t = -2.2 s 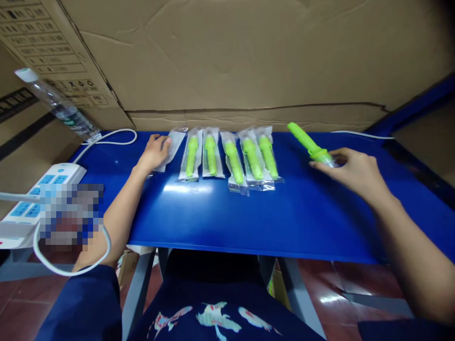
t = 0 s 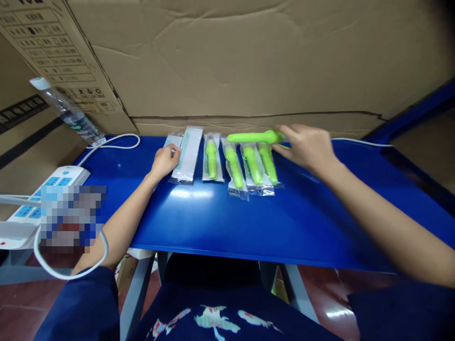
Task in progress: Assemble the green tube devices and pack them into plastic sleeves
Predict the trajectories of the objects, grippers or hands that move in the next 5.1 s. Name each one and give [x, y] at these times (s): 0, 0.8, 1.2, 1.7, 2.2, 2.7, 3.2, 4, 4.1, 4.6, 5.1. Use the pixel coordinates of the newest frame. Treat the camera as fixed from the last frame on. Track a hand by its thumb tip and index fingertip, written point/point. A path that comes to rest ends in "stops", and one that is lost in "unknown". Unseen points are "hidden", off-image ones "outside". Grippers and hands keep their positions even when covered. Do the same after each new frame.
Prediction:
green tube light: [262, 137] [301, 148] [304, 148] [310, 148] stops
green tube light: [211, 156] [211, 156] [212, 159] [215, 158] [234, 163] [237, 171] [169, 113] [293, 160] [291, 160] [301, 160] [301, 160]
green tube light: [234, 165] [234, 165] [234, 165] [234, 165] [234, 165] [234, 165] [234, 165] [234, 165] [240, 165] [249, 168] [247, 173]
plastic sleeve: [213, 158] [213, 158] [213, 160] [216, 159] [232, 161] [236, 171] [212, 163] [215, 168] stops
left hand: [179, 150]/[180, 155] [210, 142]/[209, 136] [212, 140]/[208, 136] [202, 127]/[203, 138] [204, 115]/[204, 121] [211, 135]/[210, 142] [127, 81]/[160, 101] [225, 140]/[226, 143] [224, 140]/[225, 144] [220, 126]/[220, 131] [241, 125]/[231, 134]
right hand: [273, 146]/[274, 134] [308, 148]/[312, 147] [272, 146]/[268, 146] [206, 159]/[214, 159] [222, 164]/[227, 162] [224, 175]/[228, 169] [201, 164]/[212, 161] [285, 164]/[289, 158] [283, 159]/[285, 153] [221, 154]/[233, 157] [226, 162]/[238, 162]

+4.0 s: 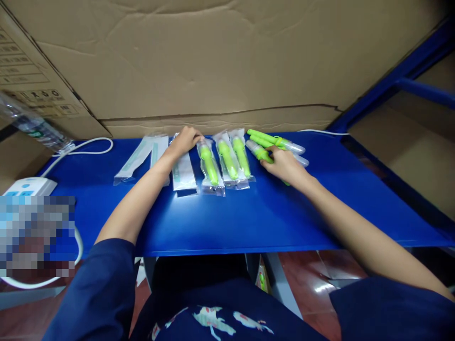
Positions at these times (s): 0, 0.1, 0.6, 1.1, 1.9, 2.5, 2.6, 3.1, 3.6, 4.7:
green tube light: [263, 154] [260, 154] [260, 171] stops
green tube light: [208, 163] [209, 164] [204, 168] [209, 172] [211, 170] [206, 166] stops
green tube light: [227, 158] [227, 158] [227, 158] [227, 158] [227, 158] [225, 167] [222, 167] [222, 167] [222, 167] [219, 163]
green tube light: [242, 155] [242, 155] [242, 155] [242, 155] [242, 155] [242, 155] [242, 155] [242, 155] [239, 155] [234, 164]
plastic sleeve: [228, 160] [228, 160] [228, 160] [228, 160] [228, 160] [227, 170] [225, 172] [225, 172] [225, 172] [219, 163]
plastic sleeve: [242, 156] [242, 156] [242, 156] [242, 156] [242, 156] [242, 156] [242, 156] [242, 156] [239, 157] [234, 165]
left hand: [202, 139]/[203, 141] [201, 138]/[202, 142] [193, 126]/[195, 131] [214, 123]/[207, 132] [221, 131]/[215, 137] [209, 125]/[206, 126] [218, 152]/[213, 143] [235, 203]/[236, 163] [225, 141]/[228, 135] [224, 194]/[226, 181]
right hand: [259, 158]/[262, 152] [256, 154]/[258, 147] [195, 154]/[208, 155] [202, 161]/[213, 160] [213, 144]/[224, 149] [229, 159]/[233, 165] [237, 173]/[233, 168] [238, 179]/[231, 171] [244, 187]/[231, 177] [237, 190]/[222, 185]

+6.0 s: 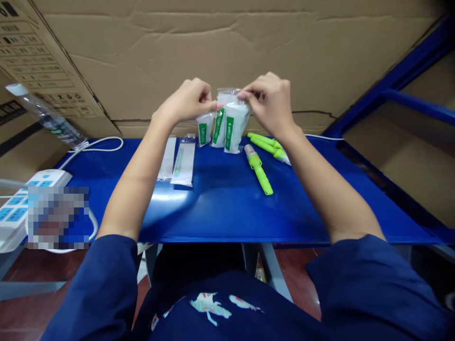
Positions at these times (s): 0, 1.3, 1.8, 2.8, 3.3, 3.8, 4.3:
green tube light: hidden [203, 166] [203, 151] stops
green tube light: hidden hidden [219, 161] [223, 148] stops
green tube light: hidden hidden [227, 164] [228, 160] [242, 164] [238, 169] [238, 169]
plastic sleeve: [205, 127] [191, 136] [168, 134] [183, 132] [184, 140] [180, 138] [173, 145]
plastic sleeve: [223, 119] [225, 120] [238, 94] [289, 129] [322, 133] [323, 114] [260, 67]
plastic sleeve: [236, 125] [238, 126] [257, 103] [289, 142] [321, 150] [329, 132] [261, 77]
left hand: [221, 109]/[207, 110] [182, 90]/[174, 111] [139, 98]/[144, 113] [146, 112]/[159, 122] [154, 121]/[160, 132] [148, 123]/[156, 134] [172, 158]/[163, 154]
right hand: [233, 93]/[236, 101] [251, 88]/[251, 104] [279, 43]/[274, 54] [345, 125]/[338, 133] [385, 115]/[385, 140] [389, 96]/[386, 95] [283, 92]/[267, 93]

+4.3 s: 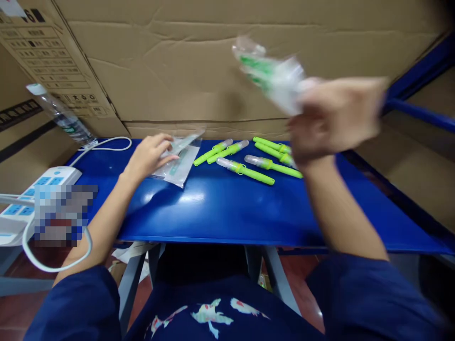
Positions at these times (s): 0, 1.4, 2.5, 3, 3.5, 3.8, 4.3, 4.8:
green tube light: [274, 167] [274, 167] [252, 164] [216, 164] [212, 164] stops
green tube light: [229, 151] [229, 151] [229, 151] [212, 151] stops
green tube light: [245, 171] [245, 171] [223, 167] [192, 164] [193, 164] [192, 163] [191, 141] [205, 134]
stack of plastic sleeves: hidden [180, 152] [294, 160] [269, 162] [288, 160] [299, 159] stops
clear plastic cap: [225, 164] [225, 164] [199, 162] [170, 159] [173, 159] [174, 159] [171, 161] [186, 152]
right hand: [293, 98]/[276, 98] [173, 149]/[173, 151] [295, 165]/[291, 165] [269, 168]/[266, 167] unknown

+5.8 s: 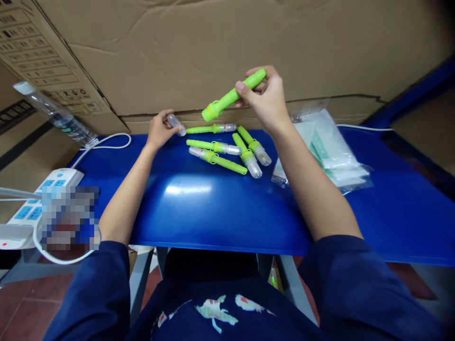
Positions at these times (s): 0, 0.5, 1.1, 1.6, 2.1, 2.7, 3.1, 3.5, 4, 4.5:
green tube light: [212, 129] [212, 129] [212, 129] [212, 129] [212, 129] [212, 129] [212, 129] [208, 131] [229, 98] [231, 106]
green tube light: [233, 96] [232, 98] [214, 112] [208, 124] [193, 135] [271, 138] [251, 137] [255, 143] stops
clear plastic cap: [174, 122] [155, 119] [158, 133] stops
clear plastic cap: [229, 128] [229, 128] [229, 128] [229, 128] [229, 128] [229, 128] [229, 128] [224, 125] [218, 121] [197, 122]
yellow rubber ring: [212, 111] [211, 114] [196, 124] [194, 131] [180, 122] [174, 147] [167, 151] [160, 155] stops
left hand: [183, 131]/[177, 115] [163, 118]/[151, 110] [207, 129]/[200, 120] [203, 133]/[201, 127] [192, 120]/[188, 124] [177, 150]/[174, 151] [182, 144]/[181, 147] [206, 141]/[208, 143] [217, 129]/[212, 121] [197, 111]/[202, 127]
right hand: [231, 86]/[249, 76] [226, 84]/[246, 79] [216, 96]/[230, 100] [211, 119]/[229, 113] [199, 137]/[212, 132] [279, 140]/[281, 131] [260, 140]/[257, 139] [211, 134]/[208, 131] [218, 109]/[226, 104] [247, 86]/[255, 96]

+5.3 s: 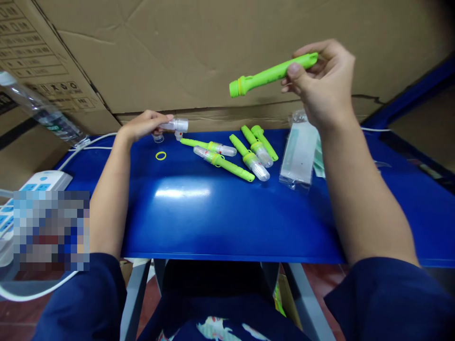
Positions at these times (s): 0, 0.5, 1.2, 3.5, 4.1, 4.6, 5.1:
green tube light: [272, 75] [264, 84] [252, 94] [280, 131] [276, 148] stops
green tube light: [210, 147] [210, 147] [210, 147] [210, 147] [205, 149] [216, 94] [207, 141]
clear plastic cap: [158, 136] [158, 136] hidden hidden [145, 133] [145, 133] hidden
clear plastic cap: [174, 125] [166, 128] [157, 124] stops
small white LED insert: [183, 126] [172, 136] [174, 134] [174, 134] hidden hidden hidden
yellow rubber ring: [241, 86] [234, 98] [225, 108] [177, 156] stops
left hand: [176, 115]/[169, 130] [170, 134]/[164, 127] unknown
right hand: [280, 69]/[297, 57] [272, 77]/[283, 66] [256, 88]/[269, 77] [275, 138]/[276, 135] [201, 143]/[205, 142] [215, 98]/[227, 95] [243, 123]/[250, 121]

